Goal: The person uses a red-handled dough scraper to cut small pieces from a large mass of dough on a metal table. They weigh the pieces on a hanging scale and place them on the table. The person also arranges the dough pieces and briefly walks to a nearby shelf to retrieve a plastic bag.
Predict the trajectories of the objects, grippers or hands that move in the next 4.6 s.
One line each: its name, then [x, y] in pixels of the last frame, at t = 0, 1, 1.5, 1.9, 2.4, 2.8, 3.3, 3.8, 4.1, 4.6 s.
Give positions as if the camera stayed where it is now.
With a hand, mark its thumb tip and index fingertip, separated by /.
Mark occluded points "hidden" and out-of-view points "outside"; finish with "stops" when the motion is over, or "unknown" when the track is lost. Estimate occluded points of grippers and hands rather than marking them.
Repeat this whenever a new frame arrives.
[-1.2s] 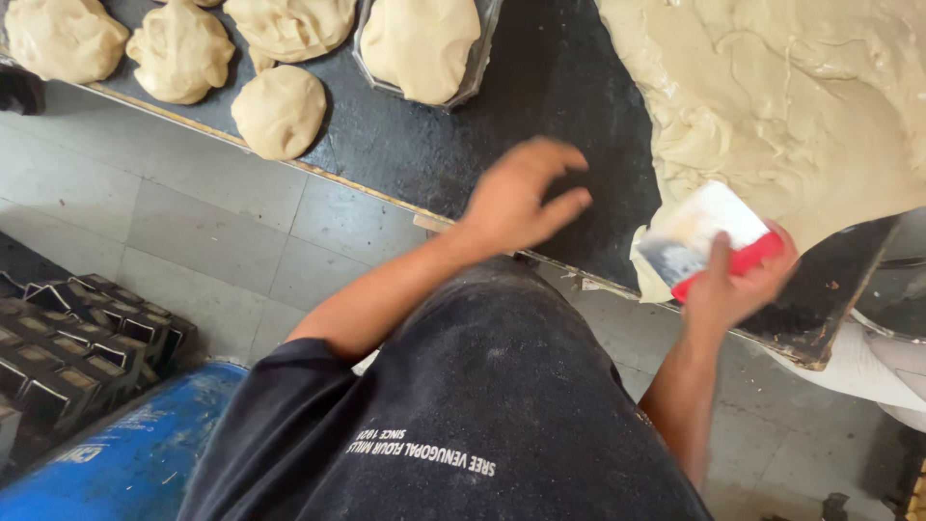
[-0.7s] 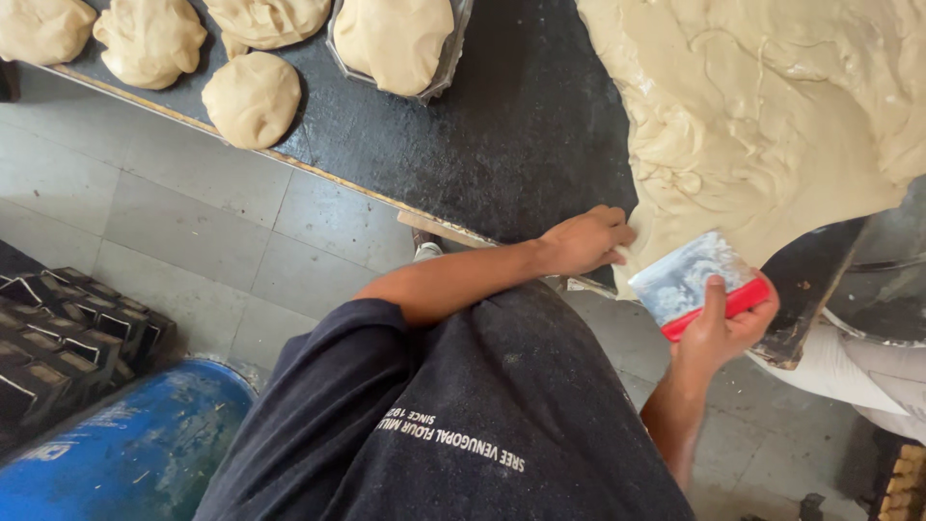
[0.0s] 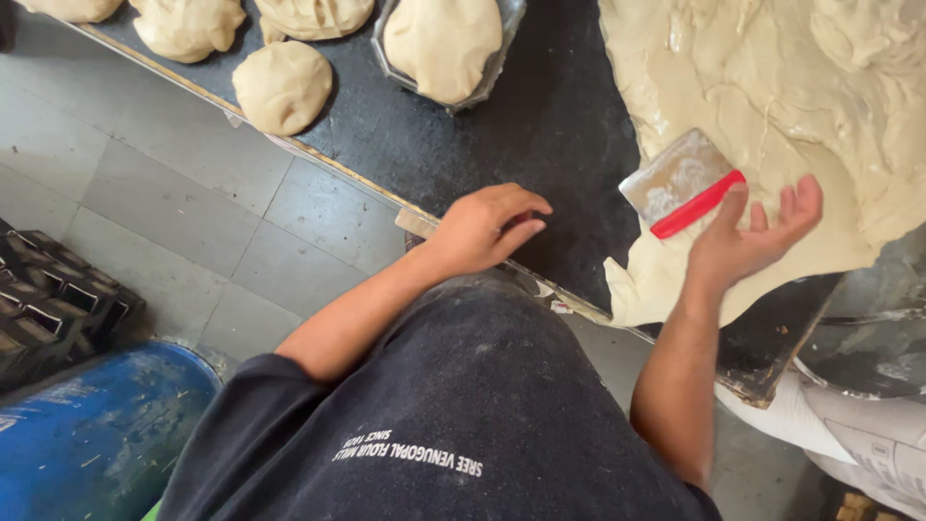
red-handled dough scraper: [683, 184] [683, 184] [683, 184] [683, 184] [683, 184] [683, 184] [683, 184] [759, 253] [895, 314] [853, 350]
rounded dough piece: [443, 43] [443, 43] [471, 50] [545, 34] [333, 134] [350, 55] outside outside hidden hidden
left hand: [538, 229]/[546, 211] [410, 148]/[409, 142] [416, 156]/[414, 147] [411, 162]/[402, 119] [293, 83]/[345, 72] unknown
right hand: [728, 194]/[785, 179] [505, 124]/[517, 108] [418, 81]/[460, 6] [547, 1]/outside [411, 215]/[426, 93] [600, 219]/[623, 179] [710, 299]/[732, 294] [735, 248]/[795, 245] [852, 304]/[876, 306] [811, 328]/[830, 321]

